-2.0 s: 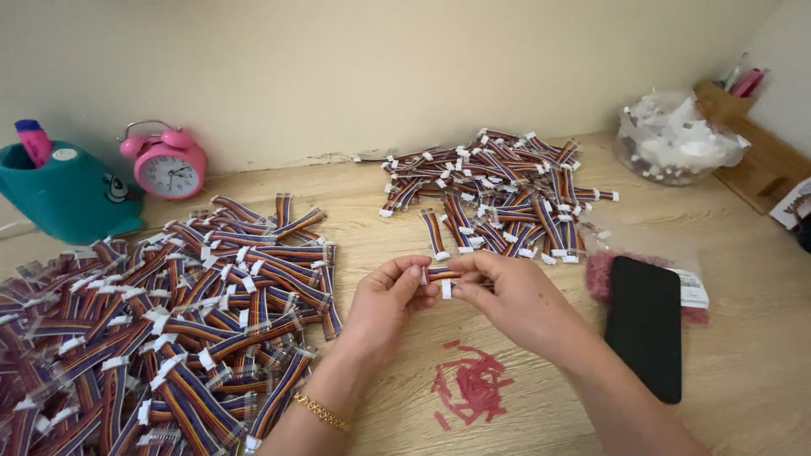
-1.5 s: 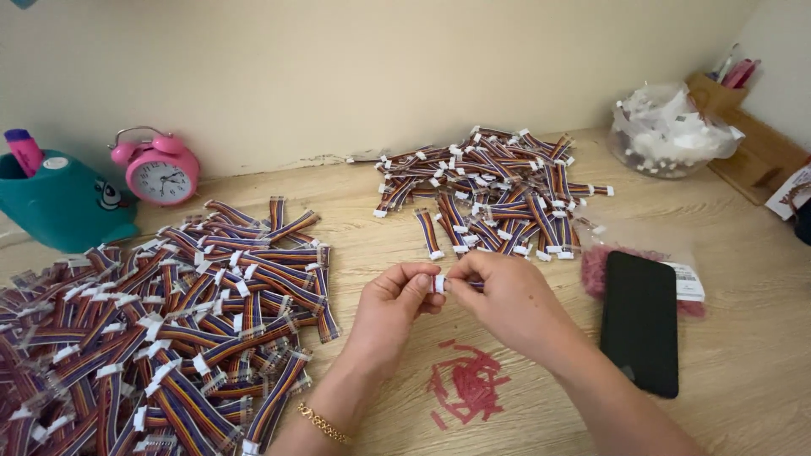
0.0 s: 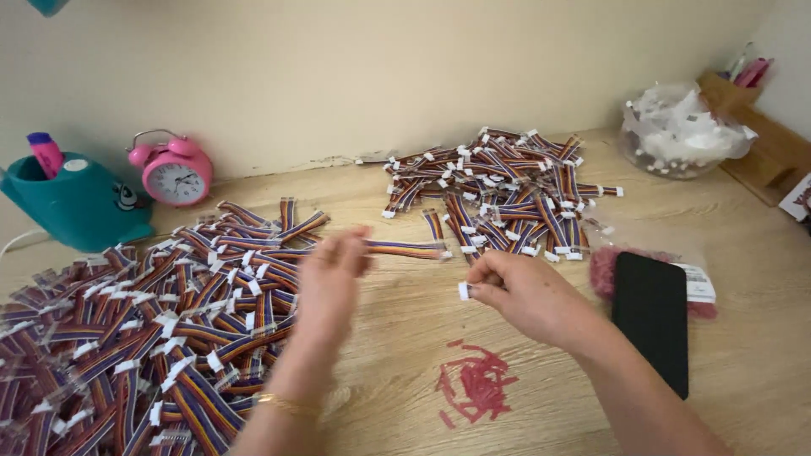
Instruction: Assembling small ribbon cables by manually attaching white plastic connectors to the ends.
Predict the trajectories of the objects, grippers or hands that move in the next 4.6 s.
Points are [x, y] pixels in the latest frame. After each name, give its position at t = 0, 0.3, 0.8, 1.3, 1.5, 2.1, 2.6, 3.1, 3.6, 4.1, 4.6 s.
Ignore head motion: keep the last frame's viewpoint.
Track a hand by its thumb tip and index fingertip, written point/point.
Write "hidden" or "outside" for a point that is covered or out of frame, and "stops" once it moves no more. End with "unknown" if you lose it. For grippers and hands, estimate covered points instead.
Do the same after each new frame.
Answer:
curved ribbon cable with white connector: [479, 291] [493, 297] [530, 297] [530, 297] hidden hidden hidden hidden hidden hidden [495, 294]
striped ribbon cable with white connector: [435, 228] [435, 228] [435, 229] [420, 246] [433, 235] [442, 257] [466, 278] [467, 283] [465, 282] [465, 278] [441, 252]
small red plastic strip: hidden hidden hidden hidden hidden [452, 269] [457, 278] [447, 283] [442, 283] [438, 277] [407, 262]
left hand: [358, 245]/[369, 238] [231, 227]/[222, 225] [456, 262]/[446, 243] [418, 252]/[416, 249] [413, 269]/[414, 258] [416, 269]/[415, 258] [435, 277]/[425, 254] [440, 281]/[431, 259] [436, 279]/[429, 259] [436, 281]/[439, 266] [400, 264]/[401, 251]
right hand: [478, 294]/[471, 285] [490, 294]/[489, 293] [457, 344]/[459, 343] [456, 331]/[457, 329] [455, 306]/[444, 300] [457, 281]/[454, 272] [467, 284]/[452, 234] [458, 291]/[444, 227] [452, 291]/[437, 242] [448, 291]/[437, 242] [496, 303]/[494, 296]

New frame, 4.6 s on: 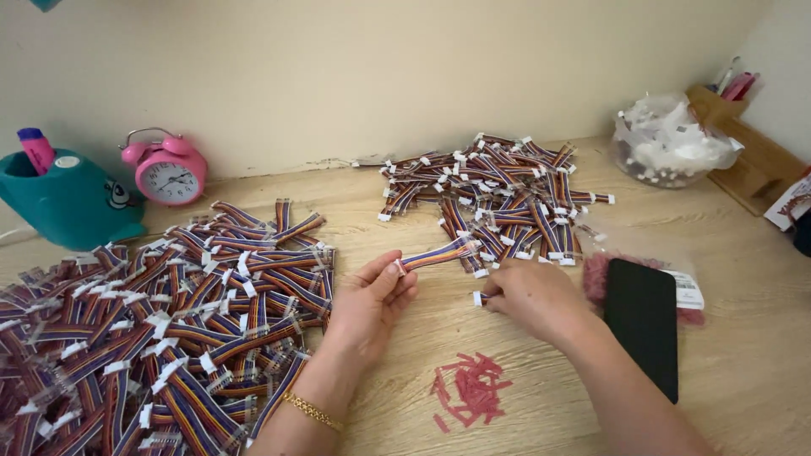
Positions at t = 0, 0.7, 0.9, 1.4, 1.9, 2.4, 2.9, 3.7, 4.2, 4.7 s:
curved ribbon cable with white connector: [489, 299] [474, 289] [475, 291] [472, 284] [472, 285] [502, 303] [502, 303] [502, 303] [502, 303] hidden
striped ribbon cable with white connector: [437, 256] [464, 284] [464, 287] [458, 279] [459, 280] [218, 244] hidden hidden hidden hidden
striped ribbon cable with white connector: hidden hidden hidden hidden hidden [394, 202] [390, 185] [420, 186] [431, 240] [429, 296]
striped ribbon cable with white connector: hidden hidden hidden [330, 320] [330, 320] [330, 320] [330, 320] [376, 308] hidden hidden
left hand: [396, 268]/[397, 254] [433, 286]/[439, 275] [436, 288]/[441, 278] [434, 281]/[440, 269] [432, 280]/[440, 267] [238, 234]/[237, 230] [391, 302]/[397, 244] [348, 279]/[347, 268] [378, 315]/[373, 312] [413, 284]/[417, 270]
right hand: [490, 308]/[489, 300] [459, 286]/[464, 293] [456, 287]/[460, 295] [452, 280]/[450, 292] [453, 282]/[460, 296] [490, 275]/[483, 266] [367, 203]/[387, 205] [426, 173]/[415, 176] [441, 244]/[435, 236] [438, 299]/[437, 278]

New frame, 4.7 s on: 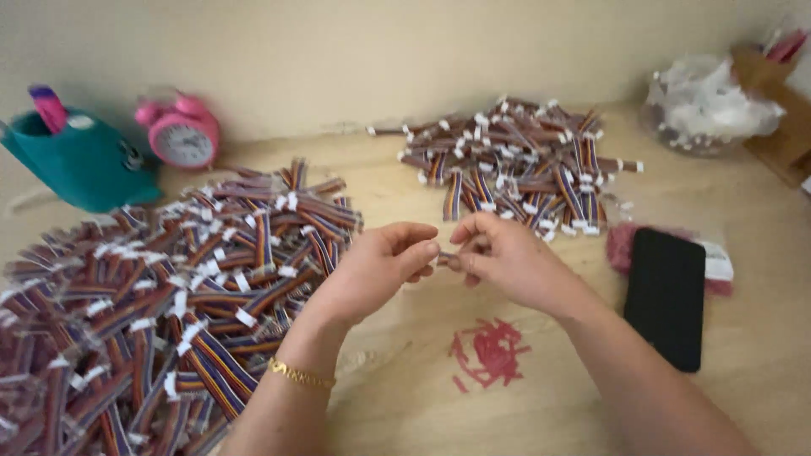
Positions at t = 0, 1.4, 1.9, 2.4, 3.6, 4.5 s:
striped ribbon cable with white connector: [449, 261] [453, 226] [454, 224] [471, 248] [477, 265] [475, 263]
small red plastic strip: hidden hidden hidden [458, 245] [463, 270] [460, 266]
left hand: [433, 248]/[436, 234] [407, 230]/[417, 224] [412, 235]/[419, 225] [446, 240]/[455, 239] [461, 264]/[462, 265] [448, 268]/[443, 236]
right hand: [457, 264]/[455, 243] [466, 294]/[456, 296] [473, 249]/[467, 240] [467, 249]/[462, 237] [468, 277]/[456, 257] [469, 277]/[462, 259]

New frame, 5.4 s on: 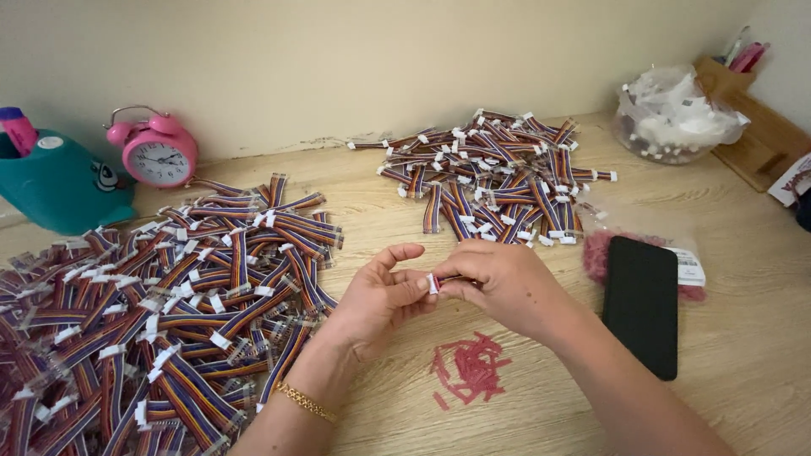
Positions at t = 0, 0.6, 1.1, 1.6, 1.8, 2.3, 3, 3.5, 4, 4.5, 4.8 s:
curved ribbon cable with white connector: hidden hidden hidden [490, 274] [486, 273] [464, 271] [464, 276] [461, 273] [458, 274] [466, 275] [486, 279]
striped ribbon cable with white connector: [456, 280] [455, 273] [449, 264] [422, 235] [424, 239] [450, 267] [453, 271] [441, 260] [443, 263] [397, 245] hidden
small red plastic strip: [436, 284] [434, 275] [426, 267] [390, 251] [392, 251] hidden hidden hidden hidden hidden hidden
left hand: [426, 282]/[419, 253] [426, 278]/[418, 252] [419, 271]/[409, 241] [386, 254]/[384, 237] [387, 255]/[388, 237] [418, 268]/[423, 251] [428, 273]/[433, 258] [415, 263]/[421, 250] [418, 265]/[424, 252] [366, 244]/[368, 225] [241, 207]/[221, 187]
right hand: [440, 286]/[434, 282] [438, 282]/[430, 271] [437, 272]/[429, 250] [491, 297]/[497, 278] [488, 283]/[496, 281] [444, 272]/[445, 276] [448, 273]/[449, 282] [449, 271]/[451, 279] [442, 273]/[445, 278] [470, 281]/[463, 292] [486, 277]/[481, 289]

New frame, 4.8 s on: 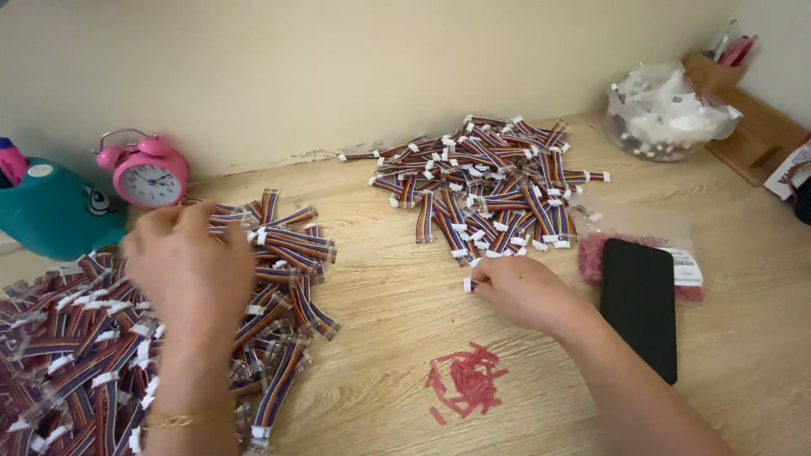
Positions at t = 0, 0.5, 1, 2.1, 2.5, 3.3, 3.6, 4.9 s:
striped ribbon cable with white connector: [424, 219] [426, 206] [449, 244] [419, 289] [433, 285] [419, 279] [430, 281] [425, 269]
left hand: [231, 224]/[210, 206] [421, 228]/[410, 229] [454, 281]/[452, 282] [415, 277]/[423, 274] [417, 277]/[423, 266] [397, 275]/[397, 259] [412, 285]/[406, 273] [389, 274]/[393, 265]
right hand: [479, 284]/[476, 296] [468, 282]/[468, 274] [451, 236]/[435, 237] [436, 278]/[438, 315] [439, 265]/[438, 303] [439, 285]/[438, 280] [447, 276]/[447, 277] [450, 359]/[452, 358]

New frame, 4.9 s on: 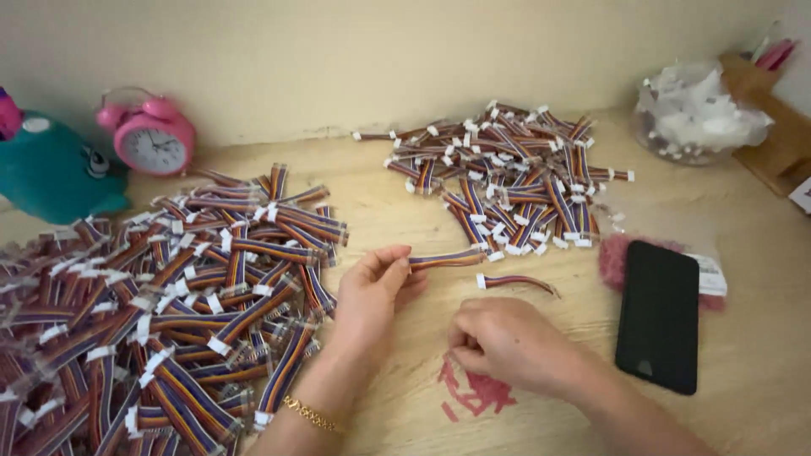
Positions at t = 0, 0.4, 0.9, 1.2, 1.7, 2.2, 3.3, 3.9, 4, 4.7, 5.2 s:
striped ribbon cable with white connector: [446, 260] [446, 262] [443, 261] [446, 263] [448, 265] [440, 271] [469, 277] [461, 282] stops
left hand: [405, 262]/[409, 253] [406, 261]/[409, 253] [404, 263]/[406, 253] [408, 263]/[411, 254] [411, 263]/[414, 254] [420, 272]/[433, 260] [438, 266]/[441, 275] [435, 277]/[434, 253] [436, 277]/[436, 253] [429, 275]/[429, 269] [430, 273]/[429, 272]
right hand: [463, 354]/[465, 353] [458, 355]/[458, 356] [451, 337]/[455, 336] [445, 413]/[441, 392] [449, 412]/[453, 397] [451, 279]/[457, 270] [444, 279]/[442, 257] [446, 291]/[453, 275] [445, 290]/[451, 275] [436, 290]/[438, 272] [434, 288]/[435, 275]

